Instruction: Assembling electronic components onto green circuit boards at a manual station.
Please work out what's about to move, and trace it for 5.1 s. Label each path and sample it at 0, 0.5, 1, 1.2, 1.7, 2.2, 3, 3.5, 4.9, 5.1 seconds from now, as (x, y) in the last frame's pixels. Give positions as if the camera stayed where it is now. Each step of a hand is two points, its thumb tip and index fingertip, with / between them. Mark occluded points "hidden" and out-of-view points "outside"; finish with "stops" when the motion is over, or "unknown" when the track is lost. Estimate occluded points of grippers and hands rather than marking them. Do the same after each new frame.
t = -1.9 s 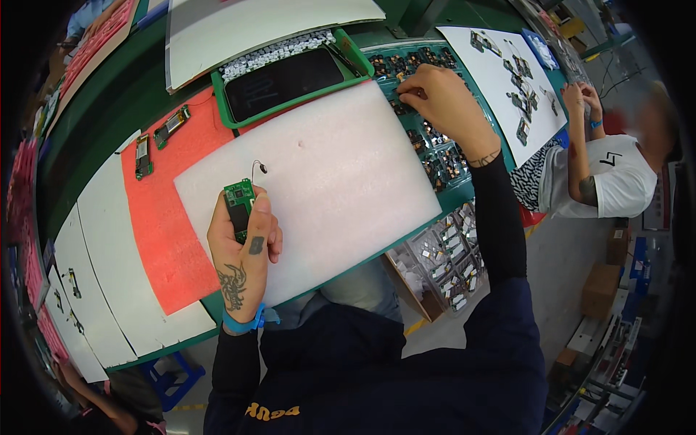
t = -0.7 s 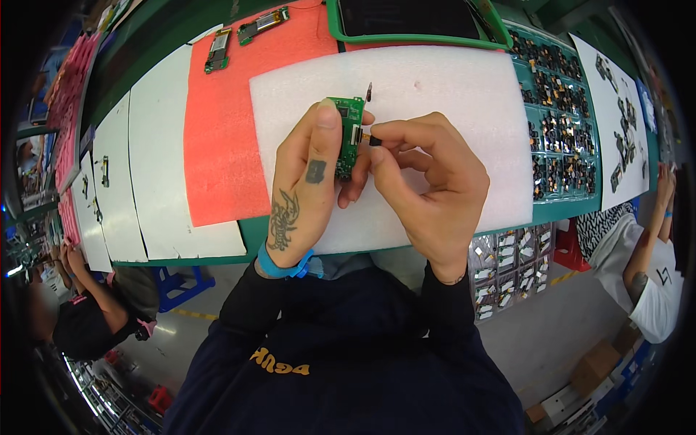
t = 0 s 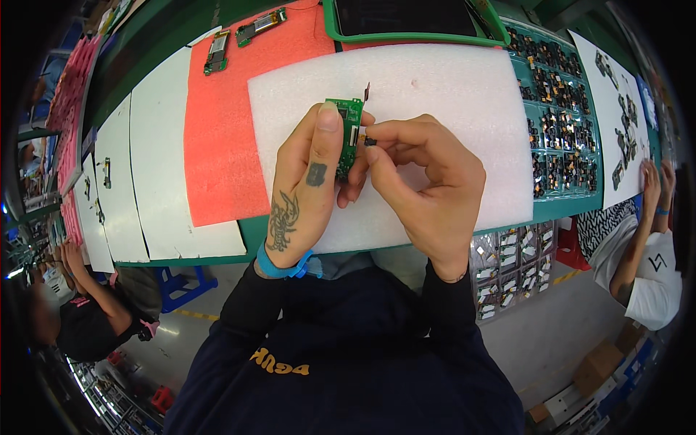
green circuit board with wired speaker: (345, 136) (276, 167) hidden hidden hidden hidden hidden hidden hidden hidden
green circuit board with wired speaker: (618, 174) (618, 174) (618, 174) (618, 174) (621, 153) (477, 191) (375, 113) (373, 113) (375, 136) (378, 137)
small black camera module with ribbon: hidden hidden hidden hidden hidden hidden hidden hidden (432, 157) (410, 141)
left hand: (327, 103)/(370, 124) (248, 166)/(246, 161) (157, 115)/(142, 110) (86, 184)/(72, 175) (175, 210)/(178, 183) (511, 199)/(503, 181) (413, 114)/(410, 109) (410, 107)/(413, 111) (365, 110)/(401, 121) (365, 111)/(404, 124)
right hand: (371, 160)/(369, 132) (382, 182)/(379, 162) (436, 227)/(424, 223) (574, 202)/(576, 197) (621, 156)/(628, 161) (516, 218)/(519, 208) (530, 74)/(535, 79) (526, 68)/(527, 68) (429, 173)/(430, 146) (410, 163)/(411, 140)

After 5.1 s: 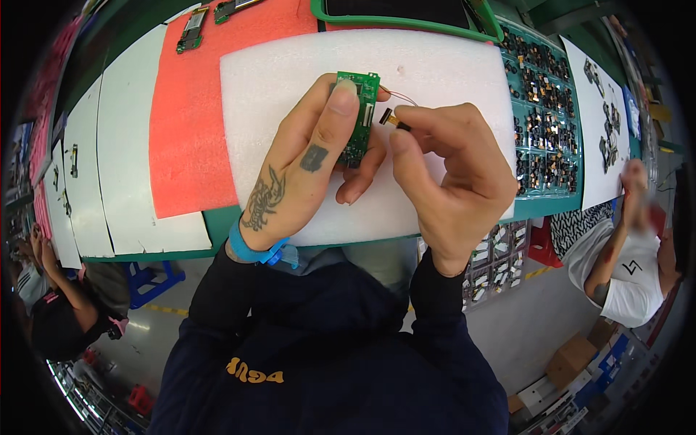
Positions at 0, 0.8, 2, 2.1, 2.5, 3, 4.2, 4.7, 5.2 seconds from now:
green circuit board with wired speaker: (357, 115) (319, 117) hidden hidden hidden hidden hidden hidden hidden
green circuit board with wired speaker: (613, 145) (613, 145) (613, 145) (613, 144) (619, 136) (484, 173) (334, 82) (346, 104) (339, 110)
small black camera module with ribbon: (395, 121) (352, 115) hidden hidden hidden hidden hidden hidden hidden
small black camera module with ribbon: hidden hidden hidden hidden hidden hidden hidden (517, 80) (405, 109)
left hand: (344, 80)/(388, 102) (324, 89)/(353, 116) unknown
right hand: (393, 147)/(397, 119) (357, 141)/(360, 107) (621, 147)/(622, 137) (614, 148)/(616, 132) (615, 149)/(623, 137) (473, 199)/(532, 188) (530, 78)/(523, 73) (526, 83)/(520, 75) (406, 137)/(413, 106)

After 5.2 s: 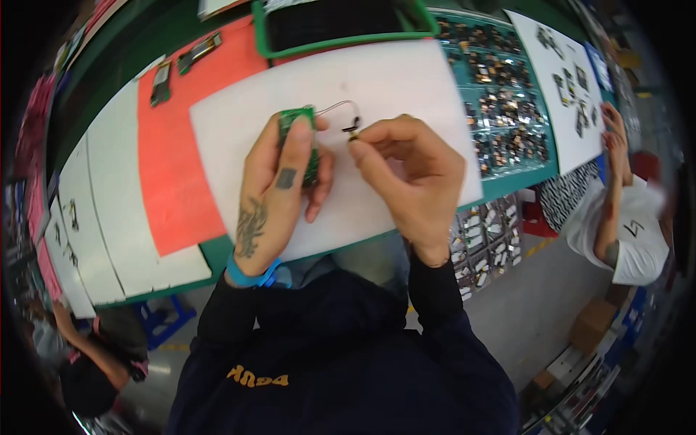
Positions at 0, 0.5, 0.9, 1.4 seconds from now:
green circuit board with wired speaker: (299, 144) (320, 144) (353, 111) (331, 124)
small black camera module with ribbon: (352, 133) (342, 143) hidden hidden
left hand: (300, 118)/(324, 128) (318, 117)/(348, 131) (347, 90)/(362, 113) (342, 98)/(349, 106)
right hand: (358, 156)/(358, 129) (357, 160)/(349, 139) (416, 131)/(413, 122) (422, 137)/(416, 129)

